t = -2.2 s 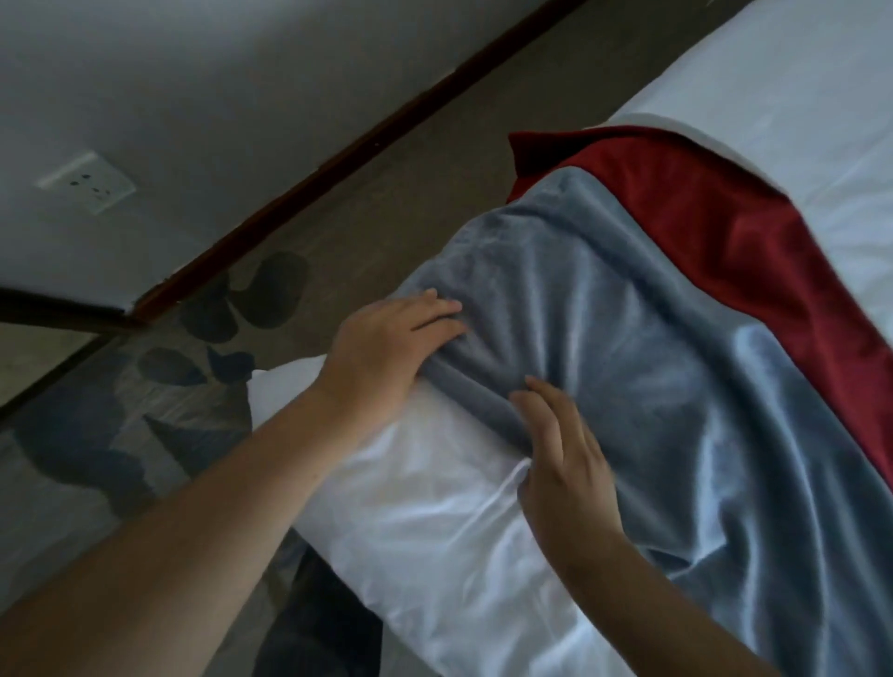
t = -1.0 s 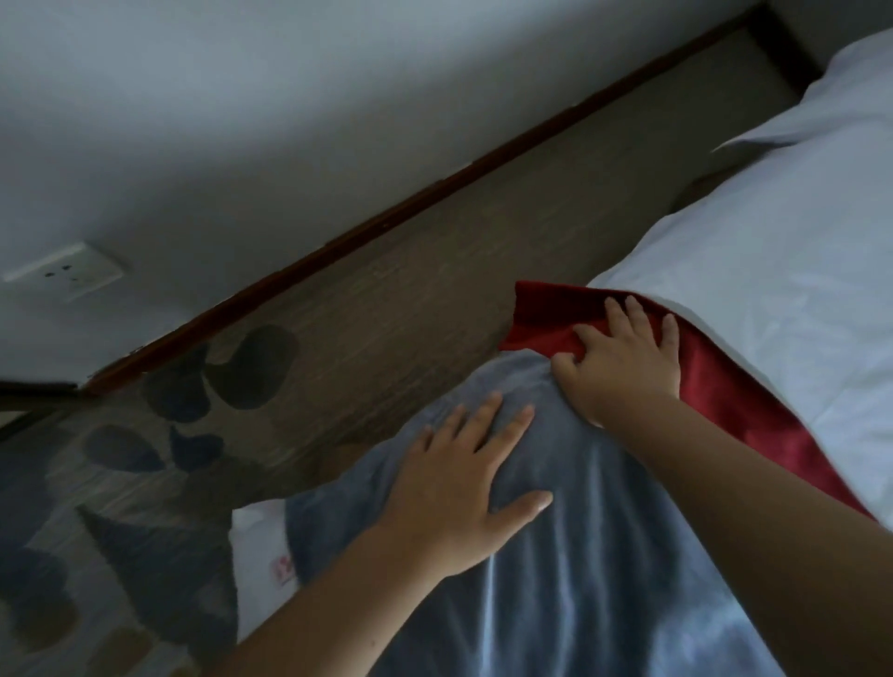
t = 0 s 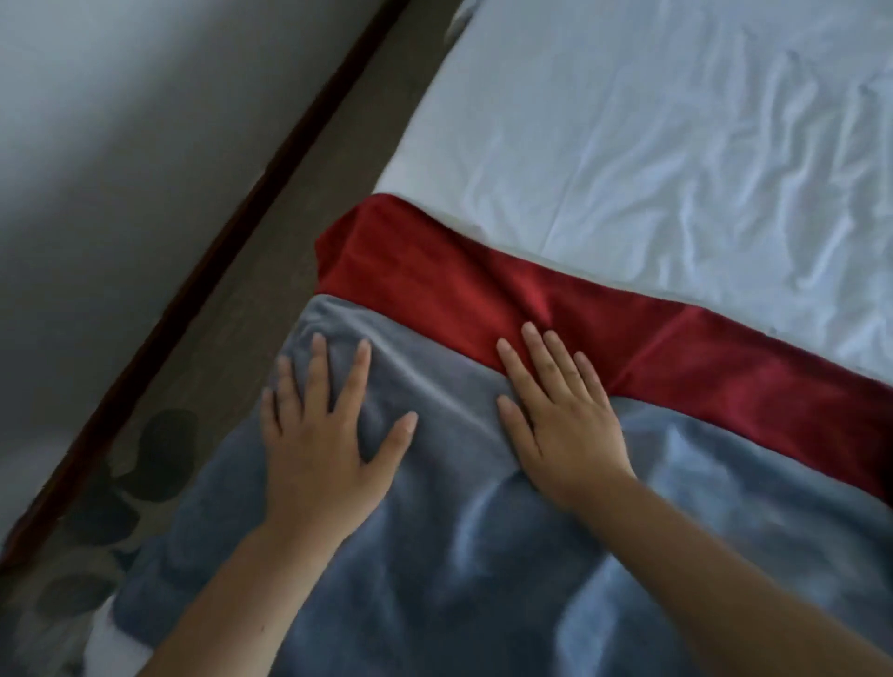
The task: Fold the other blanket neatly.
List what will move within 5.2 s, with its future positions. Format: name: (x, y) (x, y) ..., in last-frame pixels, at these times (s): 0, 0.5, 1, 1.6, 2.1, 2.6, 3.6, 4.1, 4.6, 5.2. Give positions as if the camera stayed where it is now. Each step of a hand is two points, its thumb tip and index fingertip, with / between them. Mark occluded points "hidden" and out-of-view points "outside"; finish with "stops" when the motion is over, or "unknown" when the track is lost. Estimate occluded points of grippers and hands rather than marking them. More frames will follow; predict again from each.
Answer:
gray blanket with red stripe: (502, 516) (694, 516) (820, 592) outside outside (826, 552) (653, 464) (618, 427) (749, 471) (791, 510)
left hand: (409, 415)/(360, 342) outside/(750, 649) outside outside/(882, 617) (861, 441)/(846, 434) (827, 462)/(838, 414) (567, 259)/(559, 258) (553, 218)/(571, 216) (779, 359)/(775, 307) (784, 632)/(769, 546)
right hand: (507, 396)/(509, 341) outside/(765, 606) outside outside outside outside (711, 295)/(700, 305) (704, 275)/(685, 253) (838, 390)/(837, 349) (808, 607)/(796, 542)

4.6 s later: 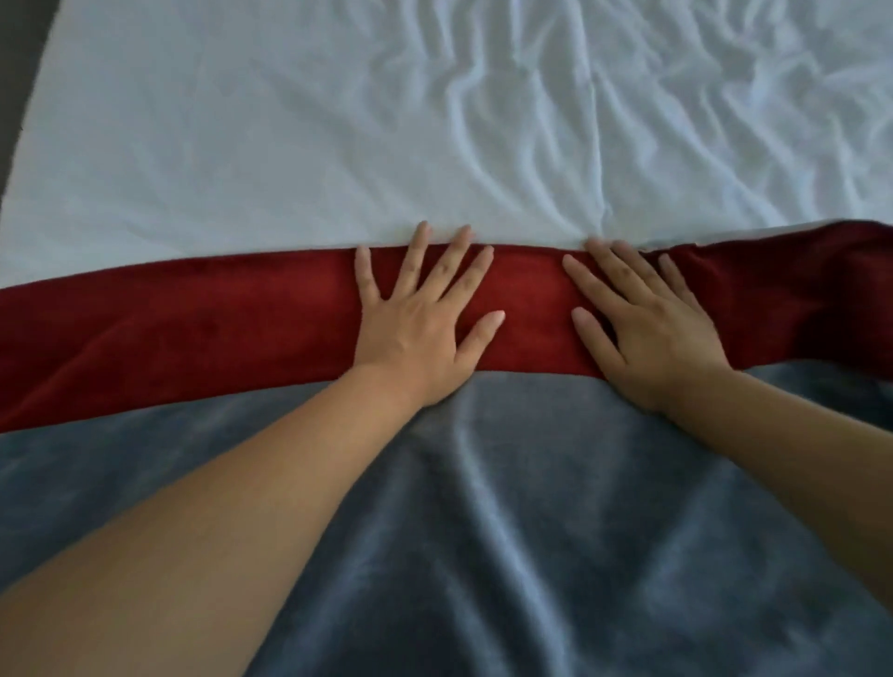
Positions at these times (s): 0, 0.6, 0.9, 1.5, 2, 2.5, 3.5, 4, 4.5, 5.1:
gray blanket with red stripe: (516, 447) (558, 481) (565, 501) (543, 536) (517, 564) (487, 539) (745, 552) (782, 529) (634, 483) (702, 511)
left hand: (493, 310)/(481, 246) (574, 636)/(550, 531) outside outside outside outside outside outside outside outside
right hand: (580, 311)/(574, 260) (597, 592)/(583, 511) outside outside outside outside outside outside outside/(890, 632) outside

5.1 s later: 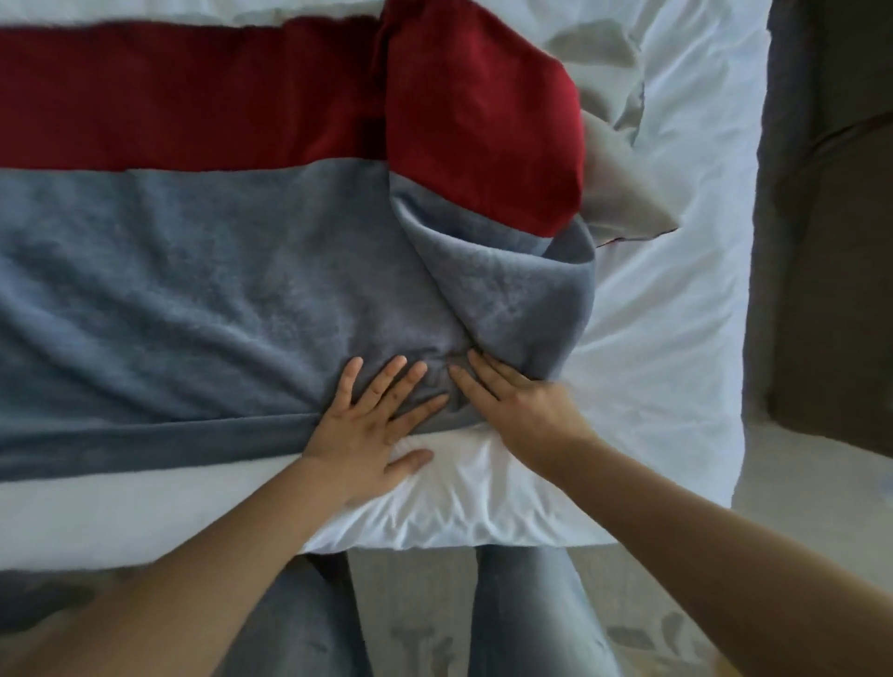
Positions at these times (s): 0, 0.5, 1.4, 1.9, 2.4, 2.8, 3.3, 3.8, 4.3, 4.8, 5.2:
gray blanket with red stripe: (265, 244) (399, 247) (371, 265) (411, 270) (584, 284) (555, 290) (569, 289) (643, 320) (569, 302) (545, 293) (549, 298)
left hand: (430, 450)/(439, 387) (556, 332)/(567, 289) (508, 451)/(521, 400) (524, 463)/(547, 401) (566, 401)/(630, 354) (595, 399)/(626, 351) (617, 423)/(649, 364) (611, 456)/(651, 410) (635, 470)/(705, 435) (640, 413)/(644, 360) (687, 108)/(661, 110)
right hand: (496, 400)/(463, 367) (587, 302)/(576, 276) (548, 206)/(631, 180) (672, 202)/(669, 202) outside (641, 388)/(677, 363) (689, 325)/(692, 306) outside (743, 440)/(758, 395) (808, 387)/(781, 352) (764, 94)/(732, 98)

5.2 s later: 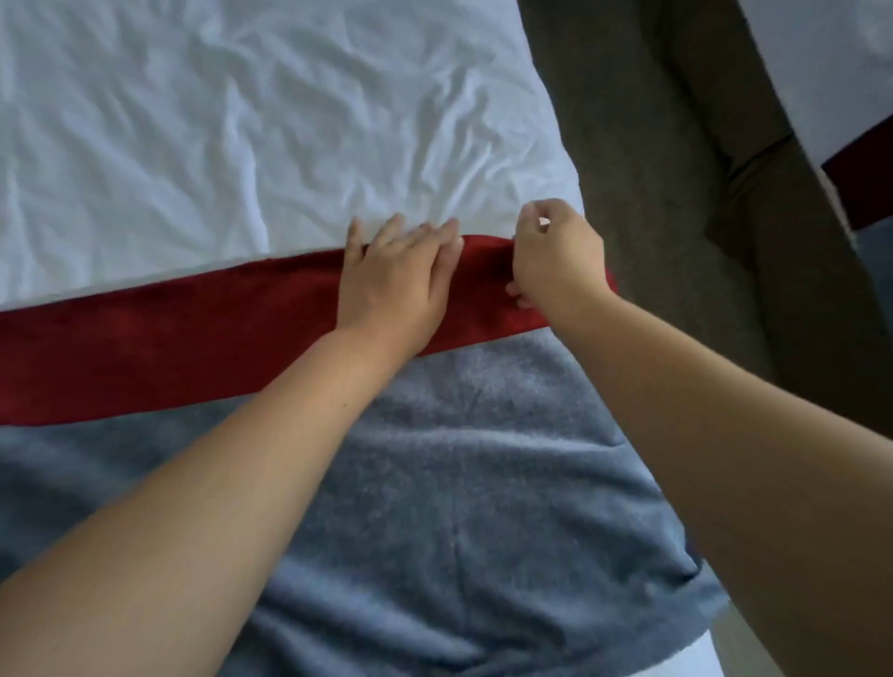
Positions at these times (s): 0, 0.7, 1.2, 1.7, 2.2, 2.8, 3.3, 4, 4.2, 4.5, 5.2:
gray blanket with red stripe: (377, 461) (376, 453) (251, 369) (250, 433) (215, 463) (190, 463) (236, 496) (327, 422) (327, 401) (387, 412) (397, 398)
left hand: (451, 241)/(449, 240) (420, 269)/(459, 242) (408, 325)/(403, 272) (431, 566)/(412, 477) (251, 668)/(284, 602) outside outside/(180, 672) (495, 270)/(490, 226) (497, 254)/(494, 202) (478, 221)/(471, 207) (478, 204)/(472, 197)
right hand: (529, 206)/(514, 211) (541, 239)/(535, 245) (450, 276)/(469, 223) (434, 495)/(451, 423) (385, 641)/(362, 647) (466, 612)/(426, 568) outside/(437, 666) (512, 245)/(504, 229) (524, 239)/(538, 205) (540, 202)/(550, 209) (571, 177)/(557, 174)

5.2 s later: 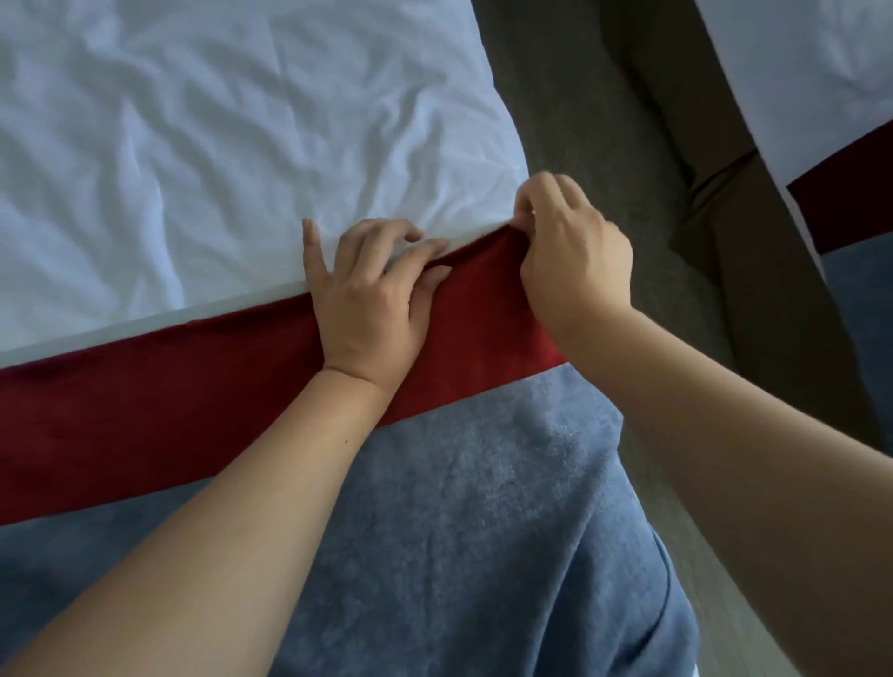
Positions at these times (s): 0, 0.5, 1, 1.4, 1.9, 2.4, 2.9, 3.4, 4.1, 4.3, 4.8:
gray blanket with red stripe: (349, 489) (330, 479) (278, 487) (268, 481) (127, 540) outside outside outside outside outside outside
left hand: (438, 254)/(431, 244) (403, 213)/(375, 217) (226, 248)/(236, 256) (193, 287)/(178, 273) outside outside outside outside outside outside outside
right hand: (543, 221)/(527, 218) (499, 170)/(529, 206) (551, 180)/(542, 174) (521, 191)/(511, 176) (124, 325)/(111, 299) outside outside outside outside outside (212, 600)/(230, 523)

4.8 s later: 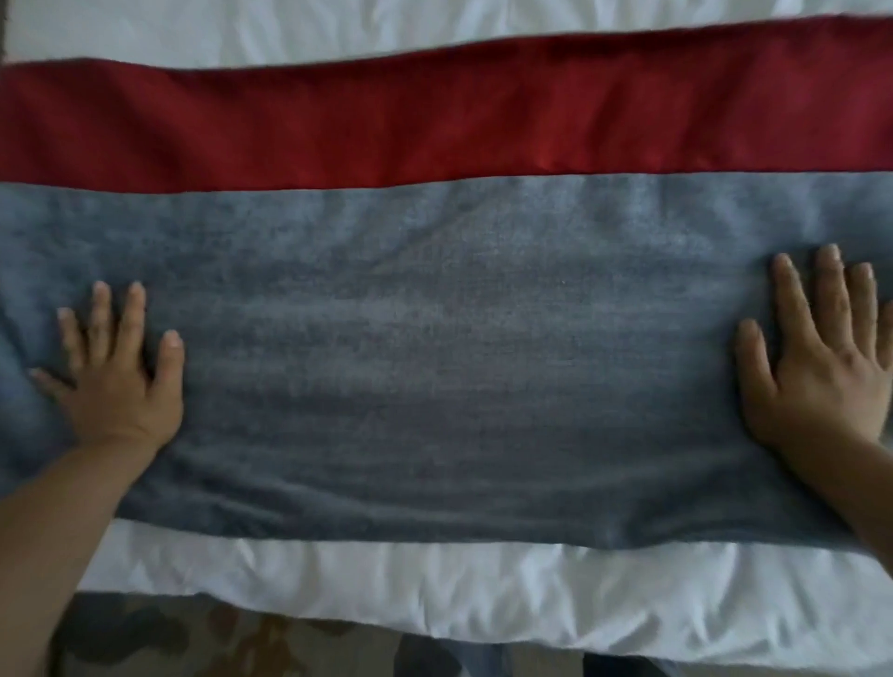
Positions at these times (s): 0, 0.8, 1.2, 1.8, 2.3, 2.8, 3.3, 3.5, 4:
gray blanket with red stripe: (453, 300) (510, 299) (518, 299) (519, 301) (524, 299) (518, 294) (503, 297) (517, 293) (529, 297)
left hand: (165, 333)/(133, 288) (262, 454)/(242, 393) (426, 379)/(420, 309) (260, 344)/(208, 287) (386, 337)/(364, 273) (418, 347)/(394, 275) (321, 335)/(299, 278) (329, 332)/(296, 274) (518, 374)/(507, 302)
right hand: (748, 325)/(787, 264) (695, 450)/(711, 381) (570, 394)/(570, 328) (747, 352)/(774, 289) (708, 343)/(737, 277) (629, 349)/(638, 286) (677, 346)/(694, 281) (679, 344)/(694, 278) (600, 371)/(610, 309)

